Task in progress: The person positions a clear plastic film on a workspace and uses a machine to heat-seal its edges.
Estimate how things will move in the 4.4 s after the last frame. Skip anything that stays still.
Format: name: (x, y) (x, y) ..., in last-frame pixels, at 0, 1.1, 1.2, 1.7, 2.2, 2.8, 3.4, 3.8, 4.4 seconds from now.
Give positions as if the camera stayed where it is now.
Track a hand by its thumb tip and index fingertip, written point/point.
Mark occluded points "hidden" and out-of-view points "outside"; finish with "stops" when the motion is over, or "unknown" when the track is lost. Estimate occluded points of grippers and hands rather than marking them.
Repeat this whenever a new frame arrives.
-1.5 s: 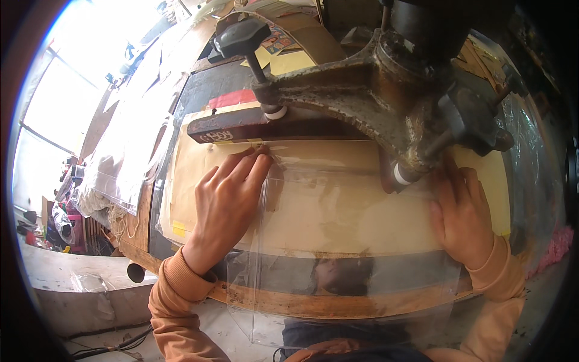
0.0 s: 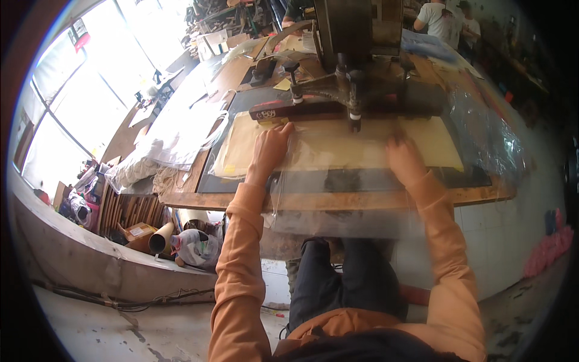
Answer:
left hand: (285, 133)/(289, 127) (287, 133)/(290, 125) (287, 133)/(290, 124) (288, 133)/(290, 126) (288, 132)/(291, 126) (287, 133)/(292, 127) (288, 134)/(290, 129) (287, 138)/(291, 130) (293, 143)/(292, 138)

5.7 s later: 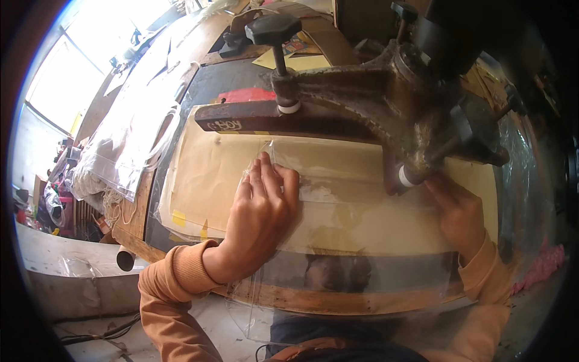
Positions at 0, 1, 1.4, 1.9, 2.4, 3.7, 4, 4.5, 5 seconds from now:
left hand: (282, 180)/(272, 171) (273, 185)/(271, 173) (274, 188)/(269, 174) (275, 183)/(270, 174) (273, 184)/(269, 174) (272, 185)/(265, 173) (273, 184)/(267, 178) (267, 188)/(263, 175) (267, 188)/(263, 176)
right hand: (442, 195)/(429, 175) (442, 193)/(429, 176) (441, 195)/(429, 175) (442, 193)/(428, 174) (440, 193)/(429, 174) (439, 198)/(429, 176) (438, 198)/(430, 174) (436, 204)/(428, 176) (434, 205)/(430, 177)

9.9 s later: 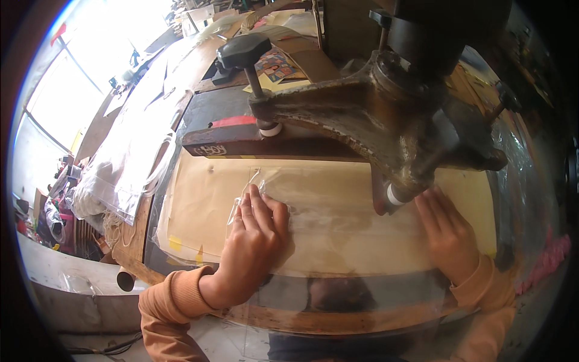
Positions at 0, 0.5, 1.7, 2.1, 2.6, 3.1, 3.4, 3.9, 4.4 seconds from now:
clear plastic film: (349, 264) (349, 262) (349, 267) (349, 267) (348, 269) (350, 273) (351, 272) (364, 284) (363, 298)
left hand: (268, 215)/(259, 201) (263, 216)/(259, 198) (274, 186)/(281, 174) (274, 185)/(279, 177) (270, 190)/(277, 179) (266, 199)/(278, 184) (273, 195)/(280, 183) (272, 218)/(276, 207) (296, 232)/(277, 206)
right hand: (431, 223)/(423, 194) (431, 221)/(422, 193) (431, 197)/(428, 185) (431, 196)/(430, 186) (436, 195)/(434, 185) (437, 200)/(435, 188) (435, 204)/(434, 192) (452, 206)/(447, 195) (430, 247)/(433, 229)

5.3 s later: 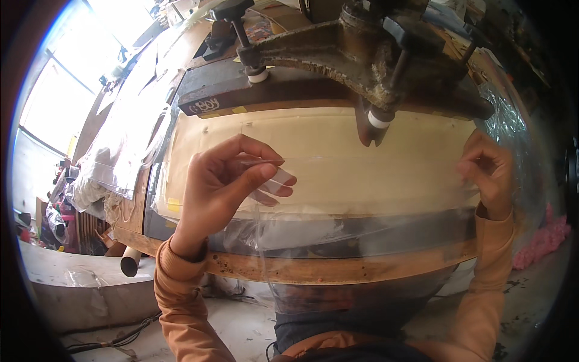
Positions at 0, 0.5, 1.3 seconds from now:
clear plastic film: (360, 237) (363, 234) (346, 247)
left hand: (270, 167)/(273, 161) (267, 161)/(259, 161) (267, 137)/(253, 140)
right hand: (458, 165)/(462, 168) (463, 159)/(460, 168) (468, 191)/(452, 162)

